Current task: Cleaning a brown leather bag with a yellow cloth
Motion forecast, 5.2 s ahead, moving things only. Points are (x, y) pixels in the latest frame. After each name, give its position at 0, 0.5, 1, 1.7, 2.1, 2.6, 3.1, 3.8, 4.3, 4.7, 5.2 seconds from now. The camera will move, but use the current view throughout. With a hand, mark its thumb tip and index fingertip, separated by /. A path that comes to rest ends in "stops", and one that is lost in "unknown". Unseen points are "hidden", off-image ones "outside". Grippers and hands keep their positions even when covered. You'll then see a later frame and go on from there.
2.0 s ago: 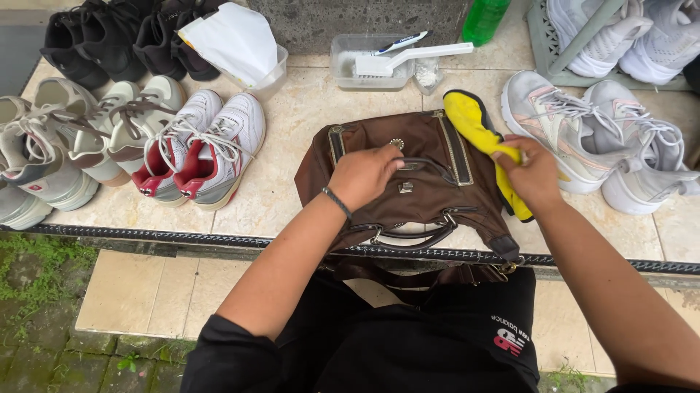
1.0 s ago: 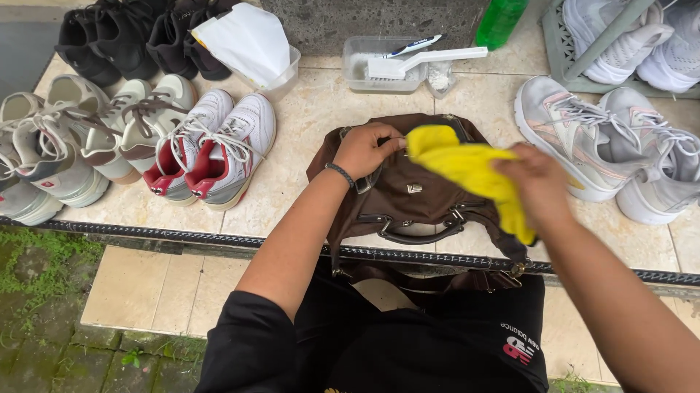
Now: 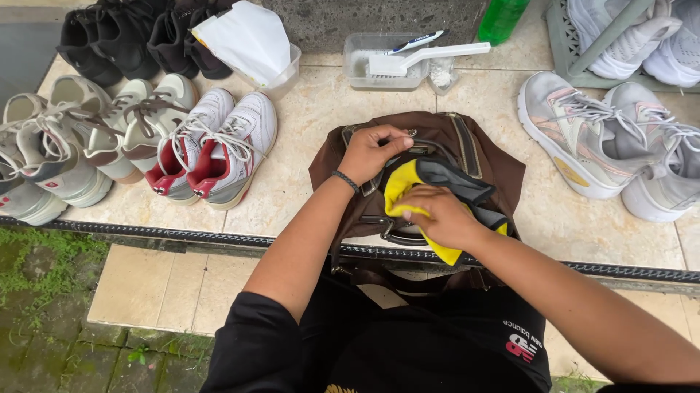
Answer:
brown leather handbag: (416, 180) (421, 176) (419, 177) (416, 180) (409, 179) (414, 173) (417, 171) (419, 168) (416, 165) (419, 169) (420, 171)
yellow and grey cloth: (437, 199) (414, 204) (412, 212) (529, 208) (480, 163) (456, 164) (464, 170) (451, 179) (437, 176) (435, 178) (487, 208)
left hand: (410, 140)/(409, 140) (381, 119)/(377, 108) (377, 126)/(364, 125) (404, 176)/(400, 135) (421, 148)/(414, 152) (415, 147)/(415, 142) (425, 130)/(419, 121) (436, 149)/(437, 137) (411, 167)/(410, 135) (401, 166)/(404, 133) (400, 166)/(403, 134)
right hand: (402, 213)/(393, 209) (386, 193)/(391, 188) (390, 203)/(392, 190) (545, 171)/(551, 173) (457, 193)/(456, 166) (399, 200)/(411, 172) (415, 183)/(425, 176) (412, 158)/(418, 143) (401, 149)/(410, 144) (405, 163)/(418, 163) (469, 210)/(455, 192)

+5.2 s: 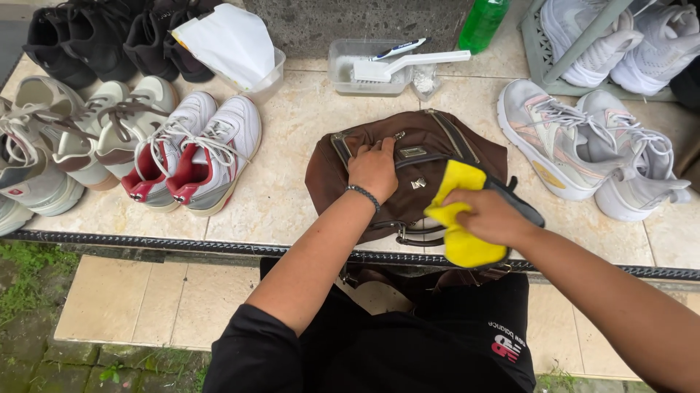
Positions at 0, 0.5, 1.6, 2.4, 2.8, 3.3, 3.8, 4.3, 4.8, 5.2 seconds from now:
yellow and grey cloth: (472, 213) (455, 219) (523, 163) (415, 141) (412, 153) (381, 169) (462, 157) (567, 199) (435, 140) (444, 180)
left hand: (387, 172)/(390, 140) (385, 169)/(386, 141) (387, 219)/(396, 196) (352, 179)/(345, 151) (352, 182)/(339, 153) (346, 184)/(335, 154) (349, 183)/(339, 155) (343, 178)/(336, 149) (423, 194)/(391, 140) (420, 200)/(391, 139)
right hand: (455, 215)/(442, 197) (436, 232)/(426, 213) (545, 138)/(539, 121) (390, 140)/(387, 121) (397, 121)/(396, 124) (383, 212)/(373, 204) (467, 167)/(459, 143) (566, 177)/(553, 186) (421, 132)/(430, 112) (431, 177)/(433, 190)

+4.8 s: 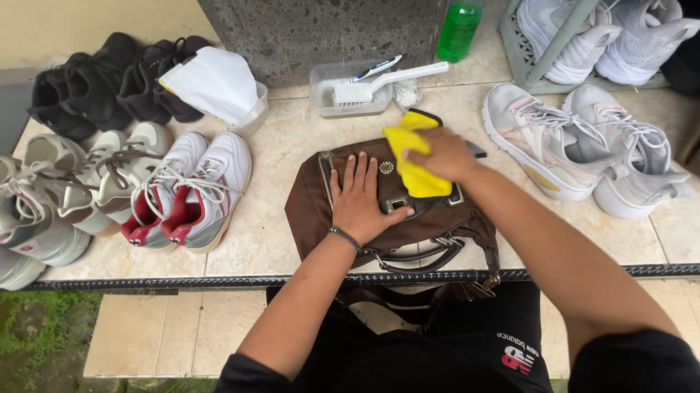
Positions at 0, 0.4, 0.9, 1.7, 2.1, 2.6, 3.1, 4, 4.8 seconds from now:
yellow and grey cloth: (420, 156) (431, 196) (518, 193) (455, 154) (459, 135) (452, 135) (435, 149) (404, 161) (452, 167)
left hand: (412, 212)/(375, 161) (410, 218)/(375, 160) (410, 217)/(416, 181) (410, 216)/(412, 195) stops
right hand: (404, 150)/(413, 129) (417, 195)/(422, 206) (544, 183)/(531, 181) (441, 144)/(453, 145) (457, 129)/(465, 115) (450, 111)/(457, 106) (421, 128)/(426, 128) (398, 163)/(398, 144) (484, 141)/(488, 117)

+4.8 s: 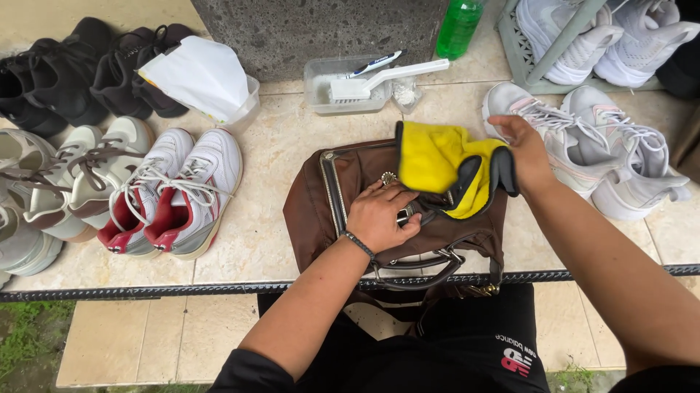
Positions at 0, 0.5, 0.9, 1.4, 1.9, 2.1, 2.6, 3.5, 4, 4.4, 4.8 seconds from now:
yellow and grey cloth: (453, 167) (438, 176) (442, 173) (543, 213) (479, 196) (494, 207) (538, 167) (482, 220) (519, 215) (471, 211) (486, 240)
left hand: (419, 216)/(417, 193) (421, 224)/(417, 190) (420, 228)/(418, 190) (429, 223)/(418, 191) (434, 218)/(418, 195) (450, 208)/(464, 178) (443, 217)/(459, 198) (440, 218)/(453, 204) (436, 216)/(450, 205) stops
right hand: (487, 141)/(490, 117) (446, 188)/(456, 161) (440, 182)/(453, 144) (562, 204)/(551, 200) (485, 213)/(474, 196) (498, 206)/(496, 188) (560, 143)/(561, 134) (467, 214)/(467, 209) (526, 203)/(519, 198) (453, 181)/(461, 179) (479, 229)/(465, 196)

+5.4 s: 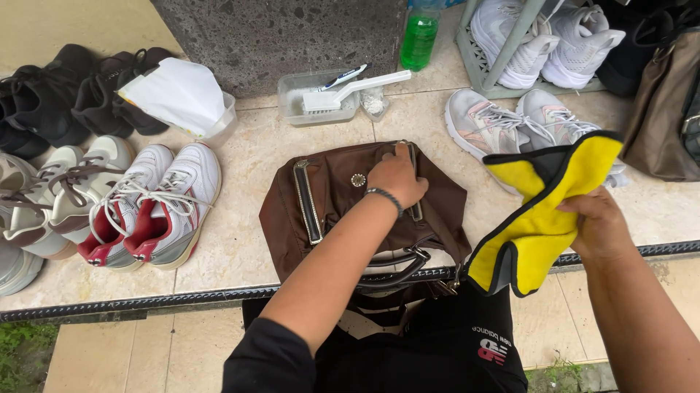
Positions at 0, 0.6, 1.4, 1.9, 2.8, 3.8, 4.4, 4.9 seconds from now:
yellow and grey cloth: (536, 210) (420, 178) (413, 169) (485, 195) (504, 215) (229, 221) (225, 231) (215, 230)
left hand: (424, 179)/(401, 149) (402, 190)/(393, 180) (406, 190)/(395, 180) (405, 188)/(394, 180) (411, 194)/(407, 194) (232, 221)/(191, 206) (225, 232)/(191, 214) (214, 239)/(177, 216)
right hand: (559, 207)/(551, 179) (414, 183)/(428, 145) (418, 189)/(416, 157) (491, 188)/(475, 171) (531, 224)/(504, 194) (329, 199)/(323, 180) (320, 182)/(312, 174) (267, 241)/(277, 225)

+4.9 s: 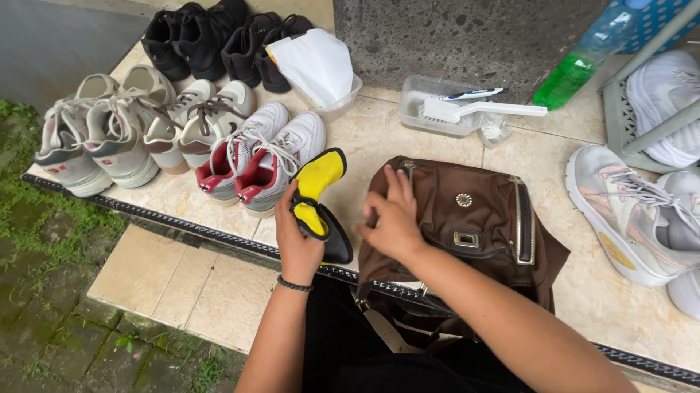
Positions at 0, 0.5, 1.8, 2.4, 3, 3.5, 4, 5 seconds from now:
brown leather handbag: (459, 235) (466, 227) (485, 232) (478, 235) (471, 237) (471, 233) (476, 236) (476, 236)
yellow and grey cloth: (319, 202) (337, 216) (416, 206) (422, 202) (383, 214) (373, 229) (384, 224) (498, 255)
left hand: (315, 209)/(293, 178) (337, 215)/(311, 187) (420, 220)/(430, 201) (462, 267)/(418, 205) (417, 230)/(388, 214) (397, 232)/(391, 216) (344, 193)/(370, 171) (523, 277)/(540, 257)
right hand: (355, 228)/(371, 217) (424, 213)/(434, 168) (488, 208)/(478, 185) (461, 199)/(458, 176) (438, 245)/(435, 227) (439, 244)/(434, 232) (458, 223)/(447, 211) (477, 276)/(488, 250)

